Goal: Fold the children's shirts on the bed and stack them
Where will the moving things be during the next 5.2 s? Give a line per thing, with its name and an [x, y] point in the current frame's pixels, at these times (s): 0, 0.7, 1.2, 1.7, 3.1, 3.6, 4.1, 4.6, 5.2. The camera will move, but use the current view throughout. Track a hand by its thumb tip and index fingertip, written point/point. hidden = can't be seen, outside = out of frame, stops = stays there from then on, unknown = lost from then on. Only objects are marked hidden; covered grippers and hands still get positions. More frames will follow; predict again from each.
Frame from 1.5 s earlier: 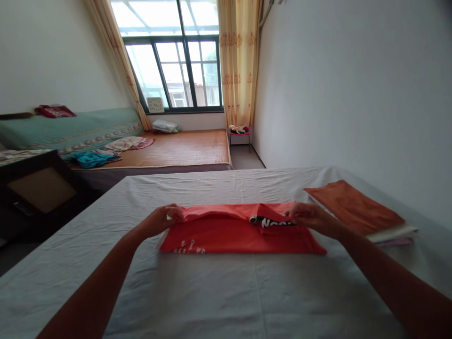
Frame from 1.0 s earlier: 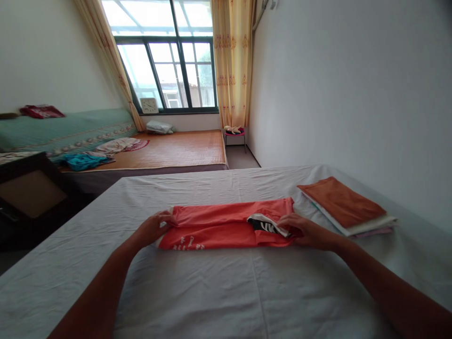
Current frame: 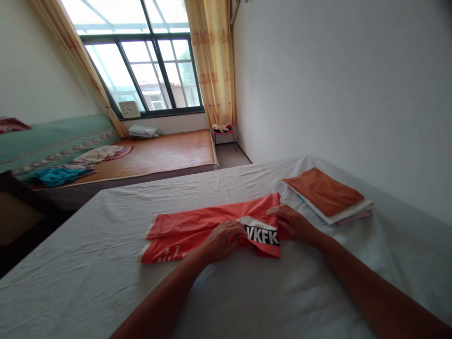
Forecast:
red printed T-shirt: [215, 229] [213, 230] [212, 231] [211, 231] [226, 230] [231, 229] [240, 227] [241, 226] [233, 227]
left hand: [240, 241]/[250, 240] [237, 219]/[238, 211] [240, 223]/[241, 213] [244, 228]/[250, 215] [160, 232]/[152, 225] [183, 221]/[178, 212] [214, 215]/[212, 210] [201, 227]/[196, 208] [217, 209]/[220, 193]
right hand: [279, 222]/[267, 218] [270, 222]/[269, 220] [268, 219]/[267, 208] [263, 226]/[255, 213] [263, 232]/[255, 218] [274, 222]/[266, 215] [276, 222]/[268, 219] [284, 215]/[275, 211] [284, 217]/[273, 214]

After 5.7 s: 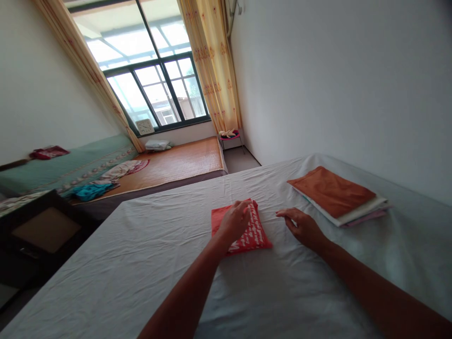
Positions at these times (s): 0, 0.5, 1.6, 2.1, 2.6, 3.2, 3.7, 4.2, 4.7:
red printed T-shirt: [242, 229] [230, 224] [240, 236] [329, 187] [334, 186] [329, 184] [330, 184] [326, 182] [120, 258]
rust-orange garment: [332, 190] [332, 190] [332, 190] [332, 190] [332, 190] [332, 190] [332, 190] [310, 202] [222, 229]
white cartoon T-shirt: [357, 213] [357, 213] [357, 213] [357, 213] [357, 213] [357, 213] [357, 213] [330, 204] [185, 261]
light pink shirt: [367, 218] [367, 218] [367, 218] [367, 218] [367, 218] [367, 218] [367, 218] [337, 214] [204, 202]
left hand: [248, 211]/[251, 204] [229, 227]/[231, 216] [236, 243]/[232, 217] [232, 236]/[235, 221] [232, 236]/[236, 224] [232, 235]/[236, 223] [232, 234]/[237, 224] [232, 234]/[237, 225] [163, 237]/[167, 220]
right hand: [287, 218]/[276, 214] [227, 237]/[224, 220] [246, 217]/[245, 211] [355, 181]/[369, 173] [324, 193]/[317, 184] [361, 183]/[367, 187] [358, 183]/[361, 189] [342, 181]/[331, 185] [180, 237]/[184, 220]

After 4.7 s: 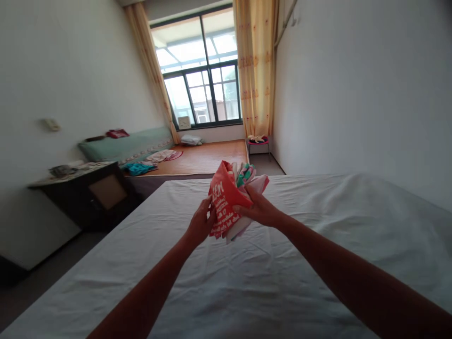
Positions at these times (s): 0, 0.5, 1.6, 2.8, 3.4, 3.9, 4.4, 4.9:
red printed T-shirt: [225, 200] [172, 226] hidden [123, 256] stops
rust-orange garment: [265, 216] [184, 217] [163, 238] [163, 238] [163, 238] [172, 234] [182, 238] [147, 202]
white cartoon T-shirt: [239, 226] [190, 223] [191, 219] [180, 180] [196, 211] stops
green and pink striped shirt: [244, 175] [187, 219] [165, 221] [165, 221] [207, 236] [163, 192] [177, 210] [179, 211]
light pink shirt: [258, 186] [209, 230] [216, 204] [190, 210] stops
left hand: [216, 208]/[218, 196] [176, 230]/[181, 222] unknown
right hand: [238, 206]/[237, 197] [201, 219]/[204, 219] [222, 184]/[223, 179] [198, 148]/[201, 147] [227, 227]/[229, 228] [213, 164]/[215, 163] [215, 170]/[218, 169] [199, 172]/[201, 173]

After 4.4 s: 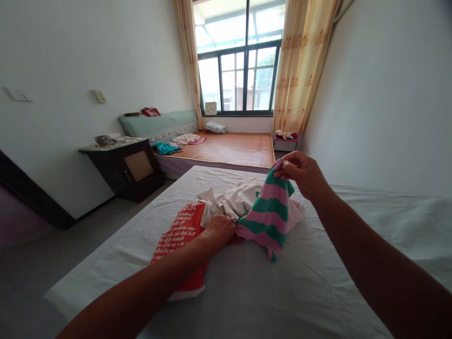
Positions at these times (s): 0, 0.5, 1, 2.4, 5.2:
red printed T-shirt: [181, 245] [181, 245] [181, 245] [160, 234] [175, 206]
rust-orange garment: [233, 238] [213, 192] [192, 156] hidden [239, 225]
white cartoon T-shirt: [233, 201] [233, 201] [233, 201] [233, 201] [285, 185]
green and pink striped shirt: [268, 215] [261, 214] [232, 193] [204, 215] [194, 225]
left hand: [235, 231]/[230, 232] [207, 171]/[208, 173] [196, 150]/[191, 151] [147, 209]/[150, 210] [195, 211]/[196, 207]
right hand: [281, 163]/[282, 163] [258, 163]/[259, 163] [263, 134]/[260, 134] [239, 183]/[231, 180] [341, 169]/[339, 167]

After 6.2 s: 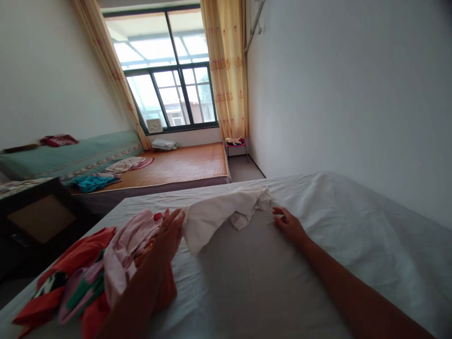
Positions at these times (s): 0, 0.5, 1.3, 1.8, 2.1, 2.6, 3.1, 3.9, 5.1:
white cartoon T-shirt: [226, 213] [227, 248] [230, 244] [212, 252] [224, 234] [237, 271] [236, 271] [234, 261] [243, 263]
left hand: [183, 213]/[192, 213] [188, 230]/[191, 227] [212, 269]/[224, 252] [179, 237]/[184, 231] [167, 227]/[176, 220] [189, 239]/[190, 236] [176, 236]/[176, 239] [198, 257]/[204, 253] [172, 316]/[184, 319]
right hand: [276, 218]/[274, 208] [266, 229]/[262, 213] [269, 229]/[265, 212] [250, 235]/[249, 218] [287, 199]/[282, 203] [298, 233]/[287, 218] [292, 218]/[292, 218] [295, 229]/[310, 243] [330, 313]/[323, 322]

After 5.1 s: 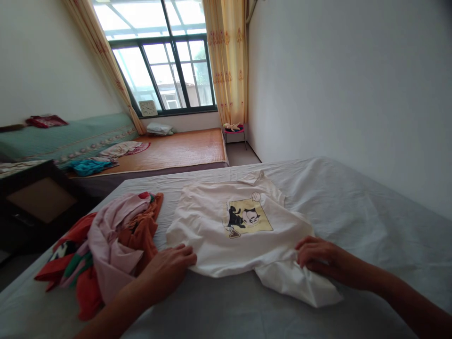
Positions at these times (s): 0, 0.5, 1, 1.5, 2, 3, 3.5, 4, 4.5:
white cartoon T-shirt: [240, 231] [238, 234] [229, 213] [236, 221] stops
left hand: [179, 271]/[190, 273] [174, 257]/[180, 258] [181, 226]/[180, 213] [179, 235]/[182, 235] [178, 235]/[183, 233] [182, 237]/[186, 230] [179, 232]/[182, 223] [206, 235]/[210, 219] [250, 207]/[246, 198]
right hand: [311, 264]/[305, 271] [296, 233]/[295, 238] [290, 217]/[286, 206] [321, 242]/[319, 242] [285, 200]/[290, 201] [277, 192]/[268, 181] [286, 213]/[283, 201] [278, 220]/[274, 206] [278, 195]/[278, 189]

